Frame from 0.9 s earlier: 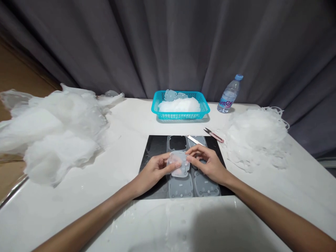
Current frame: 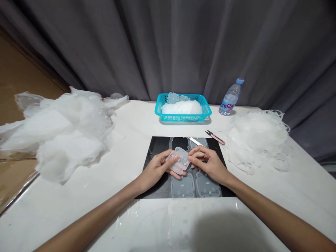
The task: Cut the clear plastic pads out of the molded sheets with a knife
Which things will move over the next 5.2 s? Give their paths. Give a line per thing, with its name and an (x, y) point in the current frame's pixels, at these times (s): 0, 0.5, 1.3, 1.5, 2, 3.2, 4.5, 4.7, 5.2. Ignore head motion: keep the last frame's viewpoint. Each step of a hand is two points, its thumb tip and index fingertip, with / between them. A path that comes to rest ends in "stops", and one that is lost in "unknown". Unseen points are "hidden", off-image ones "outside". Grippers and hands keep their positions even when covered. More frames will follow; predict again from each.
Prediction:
left hand: (181, 157)/(185, 159) (182, 159)/(183, 159) (184, 163)/(183, 161) (184, 164)/(184, 161) (183, 161)/(181, 163) (184, 166)/(186, 157) stops
right hand: (188, 159)/(189, 157) (189, 156)/(192, 157) (189, 157)/(192, 155) (190, 156)/(188, 146) (190, 156)/(188, 151) (189, 156)/(192, 156) (191, 154)/(190, 152) (190, 156)/(190, 152) (186, 167)/(190, 163)

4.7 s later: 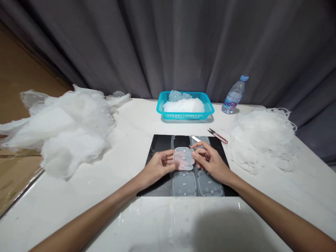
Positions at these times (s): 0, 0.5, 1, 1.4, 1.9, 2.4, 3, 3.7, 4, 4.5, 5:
clear plastic pad: (184, 158) (184, 159) (185, 158) (185, 159) (184, 156) (185, 153) (185, 156) (185, 154) (184, 152) stops
left hand: (184, 164)/(188, 157) (185, 164)/(188, 159) (185, 165)/(186, 162) (185, 166)/(185, 163) (184, 163)/(186, 160) (184, 160)/(185, 161) (185, 163)/(186, 164) (184, 160)/(185, 161) (184, 157)/(184, 160) (184, 155)/(184, 159) (175, 146)/(186, 148)
right hand: (192, 154)/(191, 150) (188, 166)/(191, 162) (189, 164)/(191, 165) (190, 165)/(192, 167) (190, 163)/(193, 166) (190, 160)/(190, 162) (189, 163)/(191, 164) (189, 160)/(190, 162) (189, 159)/(190, 161) (194, 150)/(190, 157) (191, 156)/(190, 156)

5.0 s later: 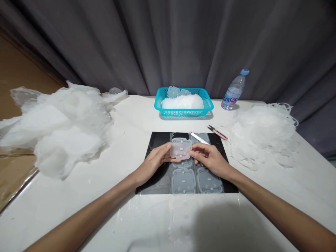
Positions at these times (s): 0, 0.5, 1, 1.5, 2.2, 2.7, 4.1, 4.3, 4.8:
clear plastic pad: (181, 148) (179, 151) (179, 150) (179, 152) (180, 157) (180, 158) (181, 166) stops
left hand: (173, 144)/(185, 146) (167, 140)/(181, 139) (177, 149)/(181, 141) (178, 150)/(180, 145) (183, 158)/(180, 155) (179, 150)/(179, 157) (181, 156)/(182, 163) stops
right hand: (189, 154)/(188, 154) (188, 156)/(188, 147) (188, 157)/(187, 147) (188, 157)/(187, 148) (182, 165)/(187, 161) (185, 162)/(188, 159) (194, 146)/(188, 151) stops

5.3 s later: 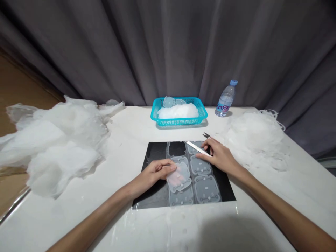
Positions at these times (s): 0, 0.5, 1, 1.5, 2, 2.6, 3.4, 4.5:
clear plastic pad: (178, 176) (167, 107) hidden hidden hidden hidden hidden hidden
white craft knife: (200, 149) (199, 147) (221, 132) (223, 149) (216, 156) (214, 159) (218, 159) (224, 154)
left hand: (178, 166)/(179, 173) (166, 104)/(166, 107) (193, 161)/(196, 148) (199, 161)/(195, 146) (201, 163)/(195, 145) stops
right hand: (198, 152)/(203, 148) (199, 154)/(203, 152) (209, 137)/(213, 138) (204, 152)/(204, 151) (202, 155)/(201, 156) (203, 155)/(201, 158) (204, 156)/(202, 157) (208, 154)/(207, 156)

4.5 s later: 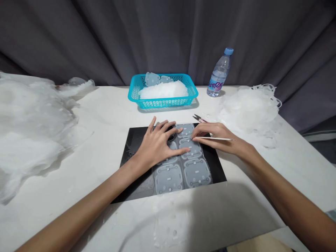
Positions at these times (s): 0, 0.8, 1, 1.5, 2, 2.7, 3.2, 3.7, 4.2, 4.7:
clear plastic pad: (185, 130) (182, 130) (191, 118) (176, 127) (178, 127) (178, 127) (177, 132) (180, 131) (180, 131) (181, 137)
white craft knife: (213, 138) (203, 145) (213, 120) (207, 140) (206, 135) (207, 137) (194, 138) (209, 135) (213, 133) (211, 138)
left hand: (189, 151)/(182, 129) (186, 144)/(179, 122) (186, 144)/(175, 119) (182, 125)/(181, 136) (185, 129)/(182, 127) (185, 131)/(184, 129) (187, 135)/(184, 132) (184, 132)/(185, 130) (183, 135)/(186, 137) (184, 132)/(186, 138)
right hand: (196, 139)/(195, 141) (188, 136)/(182, 135) (196, 115)/(191, 117) (188, 133)/(180, 132) (188, 130)/(188, 135) (189, 134)/(189, 137) (191, 132)/(192, 135) (190, 133)/(191, 134) (193, 133)/(192, 134) (192, 139)/(194, 141)

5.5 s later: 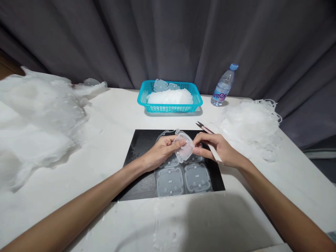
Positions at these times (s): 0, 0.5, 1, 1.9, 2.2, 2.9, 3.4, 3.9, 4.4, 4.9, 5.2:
clear plastic pad: (184, 146) (181, 141) (182, 142) (183, 142) (183, 142) (183, 142) (182, 135) (186, 134) (187, 135) (185, 133) (185, 133)
white craft knife: (214, 152) (204, 172) (198, 176) (200, 173) (202, 171) (202, 172) (211, 145) (203, 143) (217, 140) (214, 157) (213, 163)
clear molded sheet of pads: (184, 183) (184, 183) (184, 183) (184, 183) (184, 183) (183, 183) (183, 183) (183, 182) (183, 181) (180, 172) (181, 175)
left hand: (188, 141)/(187, 149) (184, 134)/(184, 142) (184, 135)/(186, 142) (185, 136)/(187, 142) (184, 136)/(188, 142) (184, 135)/(188, 141) (186, 140)/(191, 134) (187, 139)/(190, 136) (184, 159)/(188, 136) (181, 149)/(187, 142) (189, 166)/(191, 148)
right hand: (192, 152)/(193, 151) (185, 156)/(198, 160) (183, 159)/(184, 161) (182, 162)/(188, 163) (184, 160)/(189, 161) (185, 158)/(187, 158) (197, 135)/(198, 135) (195, 133)/(196, 134) (210, 125)/(197, 128) (195, 156)/(194, 155) (195, 159)/(193, 159)

